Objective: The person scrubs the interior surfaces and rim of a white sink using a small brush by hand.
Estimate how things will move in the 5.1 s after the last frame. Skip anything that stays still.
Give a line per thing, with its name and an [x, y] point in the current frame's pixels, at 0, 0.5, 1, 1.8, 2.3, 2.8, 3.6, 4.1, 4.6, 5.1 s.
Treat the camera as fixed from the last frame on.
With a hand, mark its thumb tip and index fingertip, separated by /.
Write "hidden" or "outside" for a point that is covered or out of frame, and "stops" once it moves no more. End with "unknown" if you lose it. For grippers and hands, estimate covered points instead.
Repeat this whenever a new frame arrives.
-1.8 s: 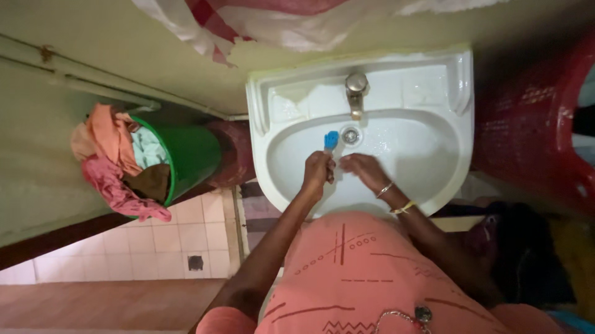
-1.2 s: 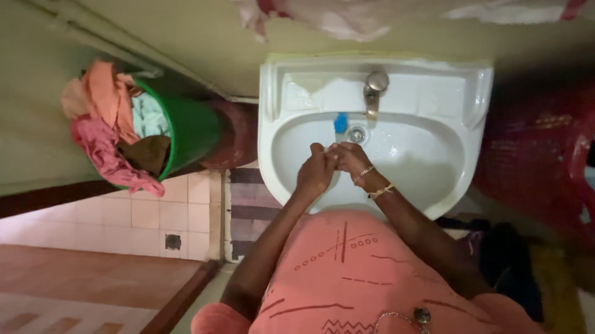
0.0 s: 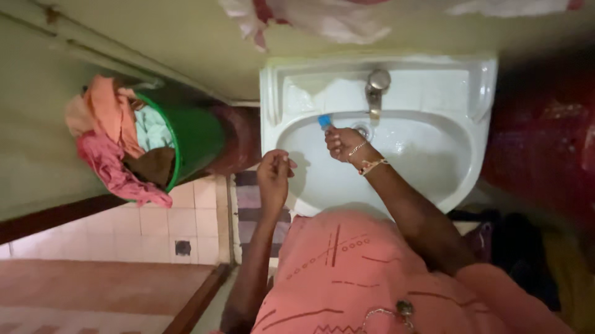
small brush with blue bristles: [327, 126] [348, 122] [362, 136] [404, 133] [427, 139] [432, 143] [374, 128] [401, 135] [396, 134] [391, 134]
left hand: [285, 161]/[288, 159] [290, 171]/[294, 170] [365, 110]/[376, 88] [359, 111]/[366, 87] [379, 99]/[366, 87] [370, 89]/[367, 85] [359, 107]/[368, 87] [358, 112]/[364, 92] [354, 105]/[355, 87] [365, 112]/[371, 88]
right hand: [330, 129]/[332, 135] [354, 127]/[359, 135] [368, 129]/[371, 136] [408, 138]/[412, 142] [431, 142]/[435, 150] [435, 147]/[438, 156] [383, 133]/[382, 136] [398, 140]/[399, 145] [353, 132]/[351, 135] [379, 133]/[374, 142]

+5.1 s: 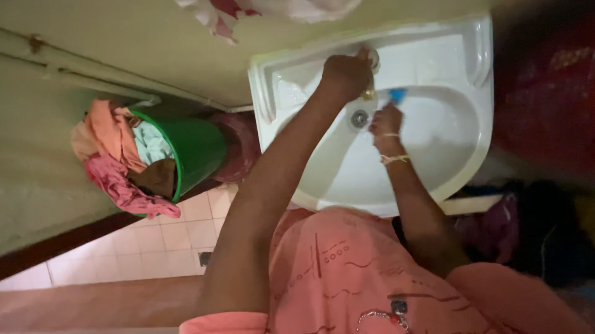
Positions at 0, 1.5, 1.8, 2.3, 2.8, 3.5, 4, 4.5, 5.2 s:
small brush with blue bristles: [394, 100] hidden hidden hidden [306, 167] [334, 125] [392, 100] [380, 103] [356, 107]
left hand: [360, 80]/[363, 54] [371, 80]/[378, 60] [371, 82]/[377, 60] [370, 83]/[377, 61] [360, 82]/[368, 58] [350, 78]/[358, 54] [350, 81]/[358, 55] [348, 83]/[350, 55] [345, 80]/[350, 57]
right hand: [381, 102]/[378, 112] [293, 161]/[291, 158] [298, 171]/[302, 174] [299, 170]/[299, 170] [316, 175]/[318, 174] [340, 119]/[337, 129] [384, 105]/[388, 113] [368, 108]/[374, 113] [357, 107]/[363, 114]

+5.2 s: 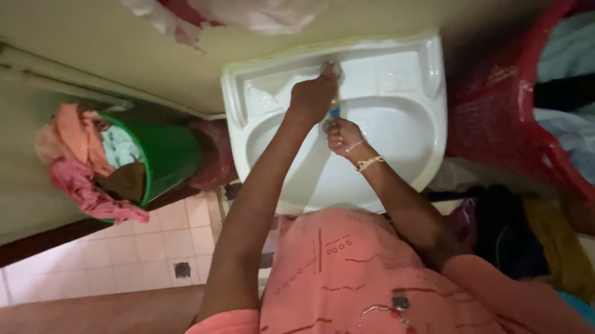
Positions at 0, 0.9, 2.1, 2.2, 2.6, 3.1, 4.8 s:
small brush with blue bristles: [335, 118] [399, 117] [420, 128] [407, 124] [406, 118] [401, 119] [341, 111]
left hand: [324, 93]/[328, 72] [322, 103]/[328, 74] [315, 101]/[323, 72] [316, 101]/[324, 71] [322, 101]/[326, 69] [325, 96]/[331, 70] [327, 89]/[325, 59]
right hand: [336, 118]/[341, 125] [402, 116]/[410, 125] [419, 129]/[424, 139] [408, 124]/[415, 133] [408, 117]/[409, 127] [402, 119]/[405, 127] [323, 125]/[322, 128]

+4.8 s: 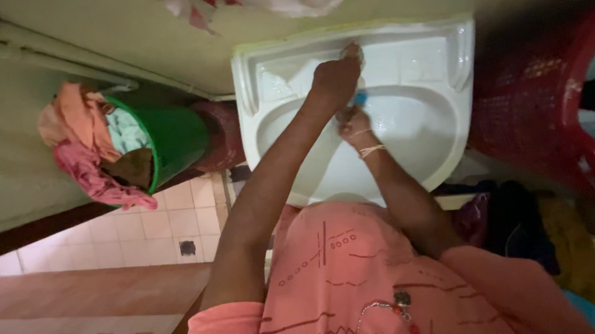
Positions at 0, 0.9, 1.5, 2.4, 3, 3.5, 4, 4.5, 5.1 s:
small brush with blue bristles: [358, 102] [357, 116] [404, 152] [371, 149] [350, 147] [378, 146] [410, 145] [385, 133] [349, 117]
left hand: [346, 78]/[348, 46] [346, 88]/[353, 61] [346, 88]/[353, 65] [355, 83]/[356, 74] [352, 84]/[352, 76] [360, 86]/[369, 56] [346, 89]/[356, 58] [348, 91]/[356, 58] [347, 86]/[353, 55]
right hand: [337, 116]/[336, 119] [366, 129]/[367, 130] [402, 164]/[405, 166] [327, 155]/[326, 153] [353, 154]/[354, 155] [325, 147]/[325, 147] [405, 159]/[404, 156] [315, 143]/[318, 151] [351, 108]/[355, 120]

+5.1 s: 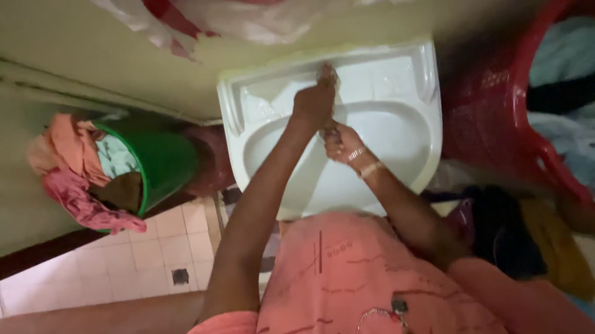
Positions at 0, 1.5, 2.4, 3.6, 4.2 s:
small brush with blue bristles: [331, 129] [389, 113] [331, 121] [338, 121] [355, 113]
left hand: [325, 100]/[328, 72] [317, 106]/[325, 81] [312, 109]/[324, 80] [322, 108]/[330, 80] [315, 105]/[327, 79]
right hand: [332, 121]/[337, 131] [392, 114]/[396, 121] [331, 129]/[330, 133] [339, 120]/[341, 128] [359, 119]/[363, 126]

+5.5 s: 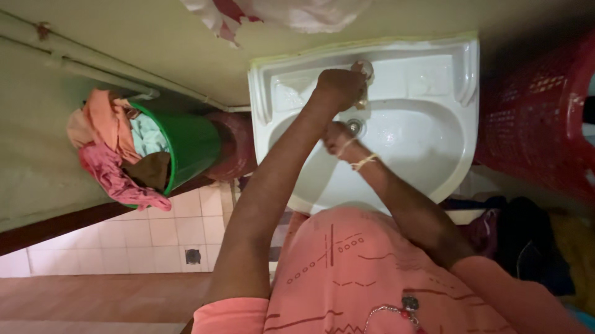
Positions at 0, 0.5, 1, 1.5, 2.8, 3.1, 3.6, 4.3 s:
small brush with blue bristles: hidden [388, 114] [292, 127] [366, 115] [422, 117] [420, 116] [428, 118] [379, 111]
left hand: [357, 91]/[358, 66] [358, 86]/[359, 64] [357, 92]/[359, 69] [354, 91]/[354, 72] [344, 102]/[360, 74] [339, 97]/[356, 70] [340, 100]/[357, 71] [342, 102]/[355, 70]
right hand: [330, 125]/[332, 132] [365, 123]/[366, 130] [336, 128]/[338, 132] [369, 123]/[370, 130] [424, 120]/[427, 127] [425, 118]/[435, 129] [429, 123]/[434, 131] [378, 112]/[383, 117]

